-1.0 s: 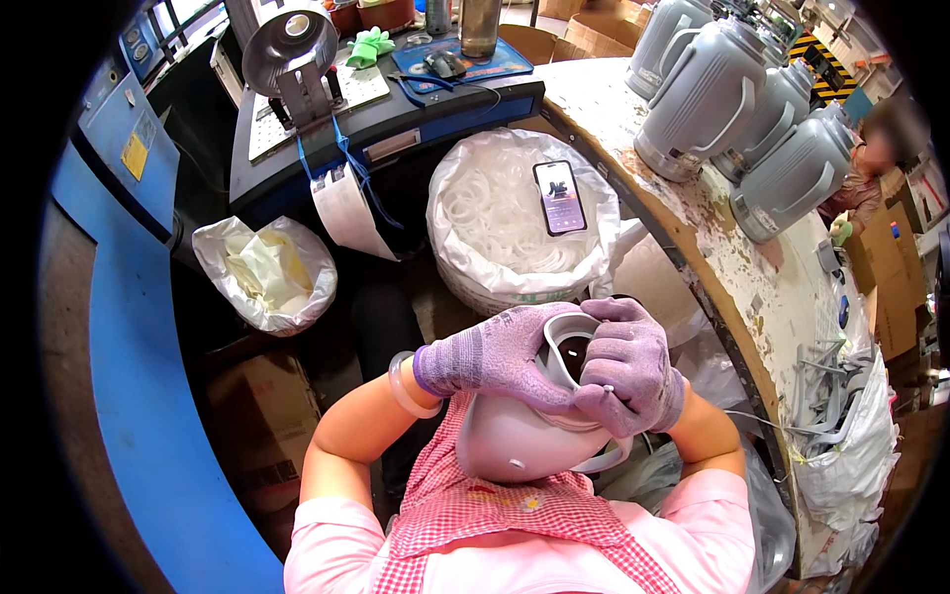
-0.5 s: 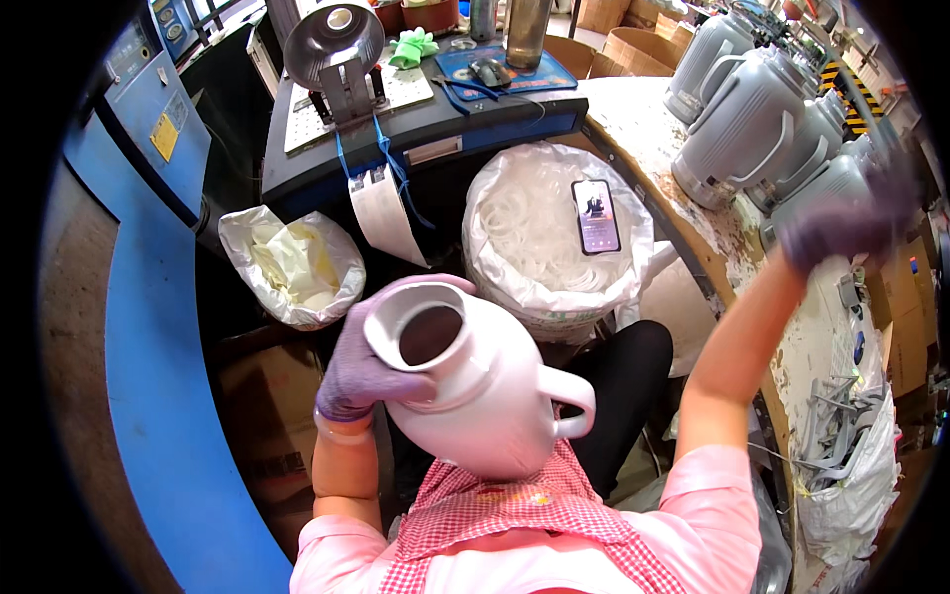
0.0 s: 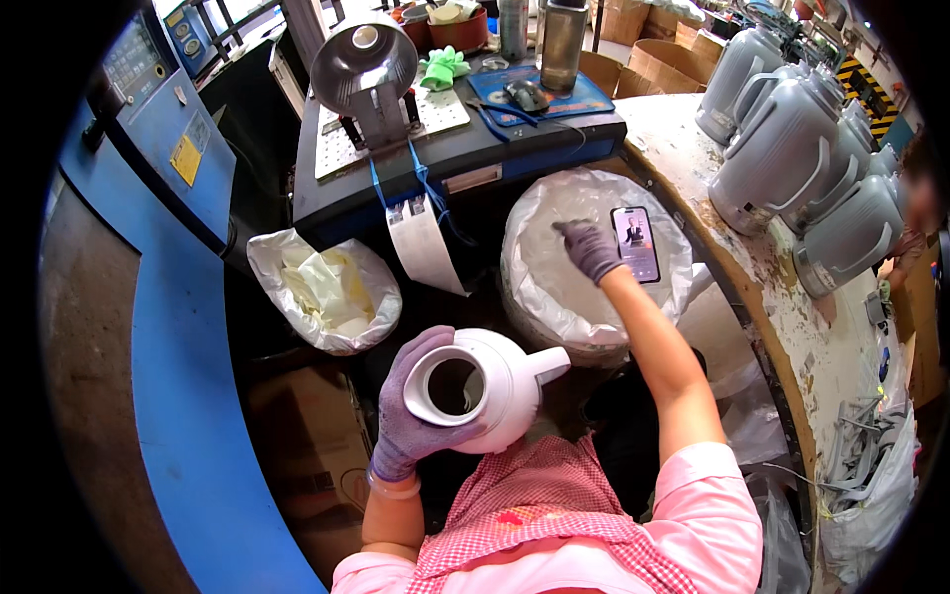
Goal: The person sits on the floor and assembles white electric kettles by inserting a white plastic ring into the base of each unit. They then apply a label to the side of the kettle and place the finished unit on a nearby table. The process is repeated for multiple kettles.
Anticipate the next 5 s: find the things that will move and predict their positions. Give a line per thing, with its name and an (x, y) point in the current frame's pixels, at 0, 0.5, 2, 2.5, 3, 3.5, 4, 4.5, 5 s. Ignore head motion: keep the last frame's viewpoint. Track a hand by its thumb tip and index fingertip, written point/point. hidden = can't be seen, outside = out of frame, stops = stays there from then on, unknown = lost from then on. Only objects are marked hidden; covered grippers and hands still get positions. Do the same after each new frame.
white kettle shell: (482, 389) (498, 386) (538, 400) (532, 355) (540, 346) (534, 343) (534, 331) (517, 337) (510, 337)
translucent white plastic ring: hidden (590, 251) (541, 414) hidden hidden hidden hidden hidden hidden
printed sticker label: hidden hidden hidden hidden hidden (412, 224) (466, 377) (572, 251) (568, 256)
roll of labels: (423, 242) (423, 242) (423, 242) (423, 242) (422, 239) (429, 260) (421, 242) stops
left hand: (488, 421)/(449, 342) (513, 407)/(476, 341) (571, 431)/(549, 366) (479, 458)/(367, 400) (510, 438)/(468, 390) (511, 440)/(470, 391) (507, 438)/(455, 391) (499, 437)/(442, 390) (494, 437)/(438, 389)
right hand: (568, 238)/(552, 227) (580, 248)/(587, 239) (556, 438)/(538, 422) (668, 291)/(653, 268) (423, 228)/(415, 208) (415, 227)/(404, 213) (510, 377)/(498, 359) (606, 264)/(600, 270) (599, 264)/(595, 272)

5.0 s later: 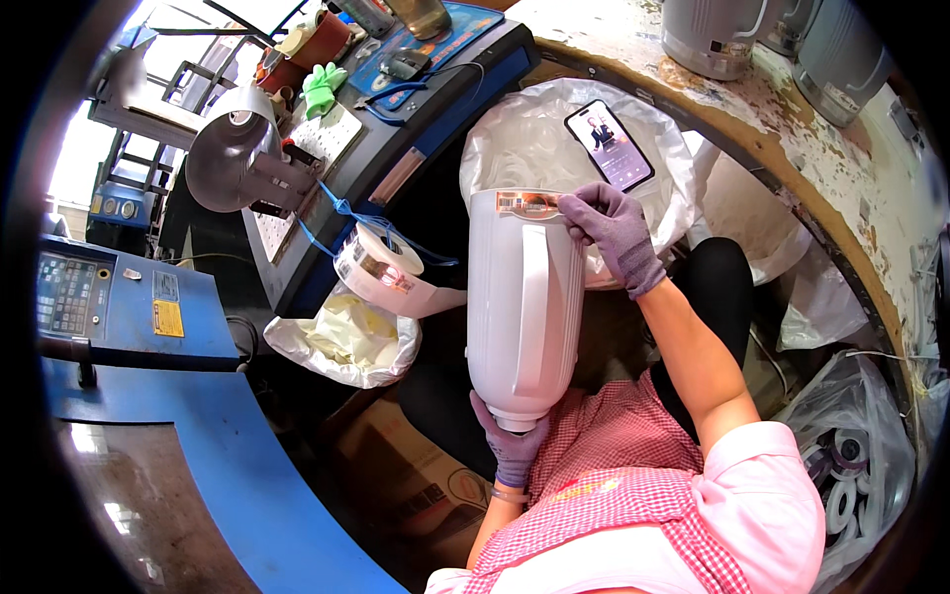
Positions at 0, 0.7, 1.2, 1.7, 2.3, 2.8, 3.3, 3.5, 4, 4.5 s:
white kettle shell: (524, 304) (526, 306) (531, 304) (467, 363) (283, 36) (253, 133) (234, 151) stops
white kettle shell: (235, 153) (235, 153) (235, 153) (235, 153) (180, 188) (233, 426) (407, 397) (536, 451) (540, 465) (581, 480)
left hand: (548, 412)/(472, 390) (547, 414)/(474, 390) (548, 409)/(476, 387) (295, 458)/(336, 387) (199, 213)/(214, 204) (352, 485)/(328, 454) (322, 480)/(297, 379) (401, 445)/(404, 338) (407, 509)/(359, 396) (457, 508)/(398, 403)
right hand: (566, 197)/(569, 206) (566, 200)/(576, 205) (518, 196)/(539, 194) (621, 265)/(582, 241) (361, 17)/(375, 36) (290, 113)/(292, 81) (502, 420)/(441, 295) (613, 418)/(578, 364) (926, 323)/(932, 349) (916, 256)/(916, 263)

